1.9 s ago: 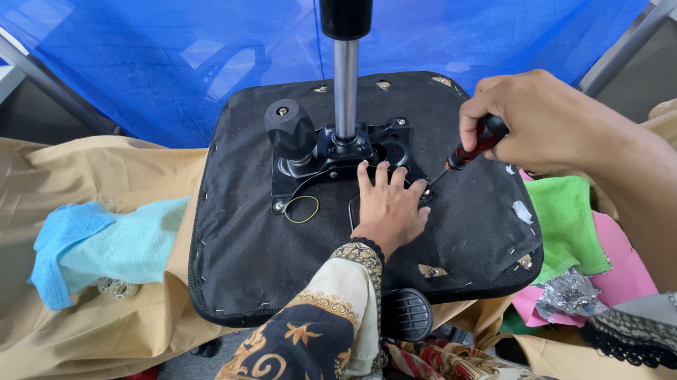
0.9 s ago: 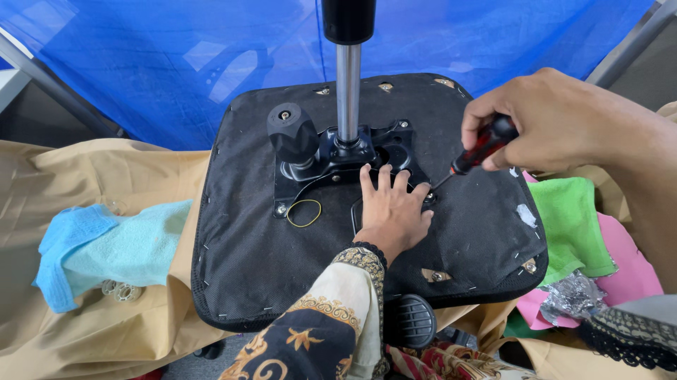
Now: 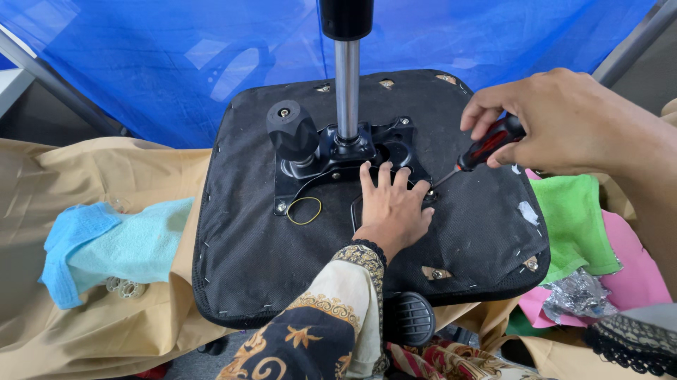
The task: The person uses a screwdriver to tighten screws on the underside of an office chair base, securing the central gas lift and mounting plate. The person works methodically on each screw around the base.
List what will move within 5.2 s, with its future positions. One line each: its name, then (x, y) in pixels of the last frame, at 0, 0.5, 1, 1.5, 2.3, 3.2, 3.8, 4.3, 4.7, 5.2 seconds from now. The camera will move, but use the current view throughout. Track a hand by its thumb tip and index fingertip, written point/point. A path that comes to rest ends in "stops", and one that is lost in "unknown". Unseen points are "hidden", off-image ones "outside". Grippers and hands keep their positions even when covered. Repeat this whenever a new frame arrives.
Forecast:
right hand: (491, 164)/(475, 124) (474, 127)/(523, 120) (501, 151)/(484, 129) (481, 141)/(530, 138) (473, 149)/(483, 115) (484, 155)/(483, 123) (478, 165)/(483, 116) (473, 147)/(483, 97) (482, 159)/(462, 128) (484, 133)/(503, 132)

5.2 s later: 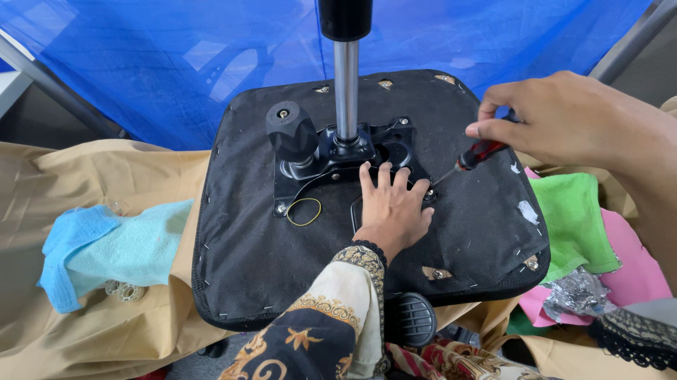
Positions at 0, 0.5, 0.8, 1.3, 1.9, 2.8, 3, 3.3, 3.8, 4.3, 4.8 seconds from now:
red and black screwdriver: (480, 151) (480, 150) (482, 165) (476, 157) (466, 158) (471, 161) (476, 161) (484, 153) (484, 152) (472, 147) (475, 153)
right hand: (481, 134)/(499, 132) (489, 163)/(464, 122) (479, 154)/(511, 137) (476, 158)/(477, 113) (458, 139)/(491, 124) (458, 136)/(492, 146) (471, 146)/(476, 152) (501, 163)/(476, 139) (470, 136)/(514, 123) (463, 156)/(477, 131) (479, 168)/(466, 115)

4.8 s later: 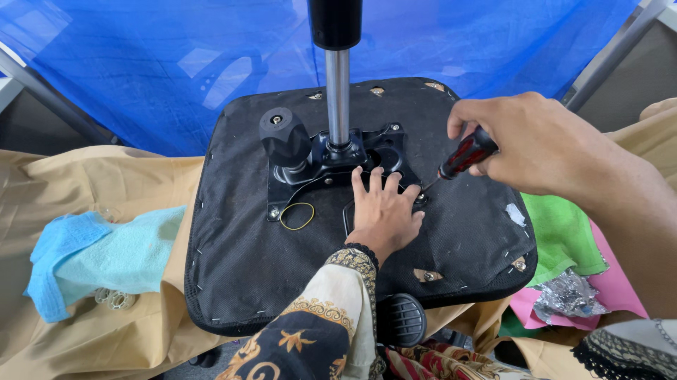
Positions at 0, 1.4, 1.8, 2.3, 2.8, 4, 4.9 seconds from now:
red and black screwdriver: (462, 157) (460, 161) (462, 153) (460, 151) (466, 151) (454, 148) (446, 152)
right hand: (465, 172)/(453, 121) (457, 143)/(485, 114) (458, 150)/(462, 116) (471, 163)/(443, 129) (464, 126)/(497, 105) (481, 153)/(461, 128) (440, 138)/(453, 87)

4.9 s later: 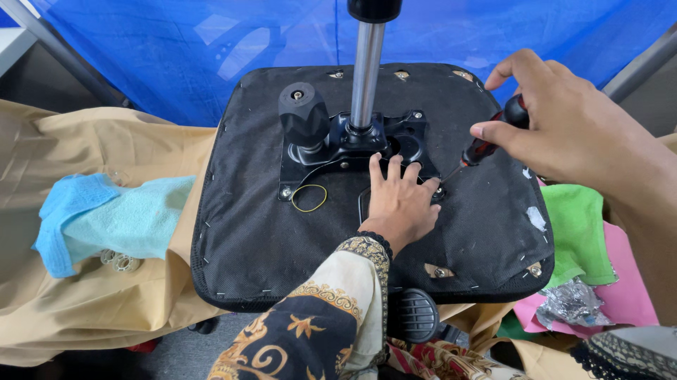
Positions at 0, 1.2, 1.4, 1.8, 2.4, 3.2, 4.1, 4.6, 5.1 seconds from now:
red and black screwdriver: (481, 147) (472, 147) (459, 145) (471, 140) (499, 138) (508, 129) (496, 138) (494, 137) (486, 136)
right hand: (477, 131)/(498, 78) (460, 154)/(499, 65) (454, 154)/(472, 84) (467, 123)/(482, 97) (526, 98)/(533, 84) (555, 89)/(550, 65) (542, 101)/(529, 88) (553, 96)/(524, 83) (530, 95)/(523, 75)

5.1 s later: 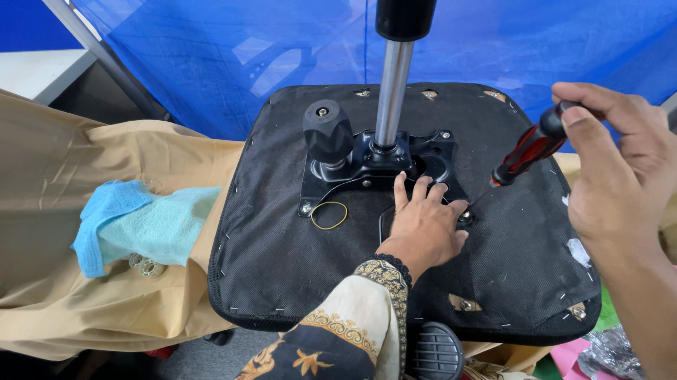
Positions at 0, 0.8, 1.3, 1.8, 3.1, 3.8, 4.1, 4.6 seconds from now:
right hand: (572, 115)/(563, 94) (585, 130)/(547, 112) (572, 123)/(544, 99) (580, 128)/(557, 103) (560, 125)/(549, 96) (586, 123)/(555, 103) (562, 120)/(562, 96) (553, 119)/(552, 102)

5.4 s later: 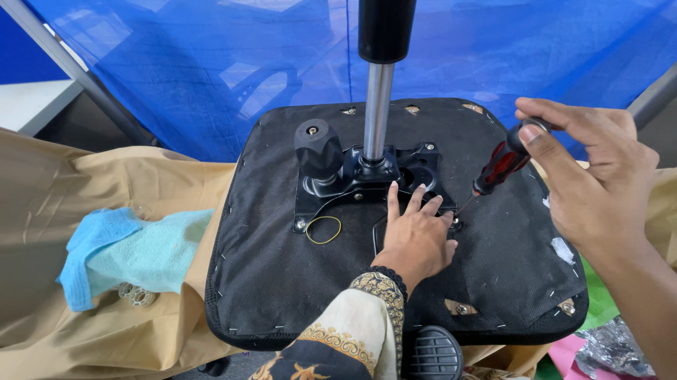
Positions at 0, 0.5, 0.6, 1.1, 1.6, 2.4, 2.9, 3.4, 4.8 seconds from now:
right hand: (521, 130)/(522, 108) (510, 141)/(519, 109) (512, 144)/(516, 113) (499, 149)/(512, 122) (521, 143)/(516, 114) (505, 144)/(505, 127) (535, 142)/(519, 124) (527, 137)/(504, 120) (506, 143)/(510, 118)

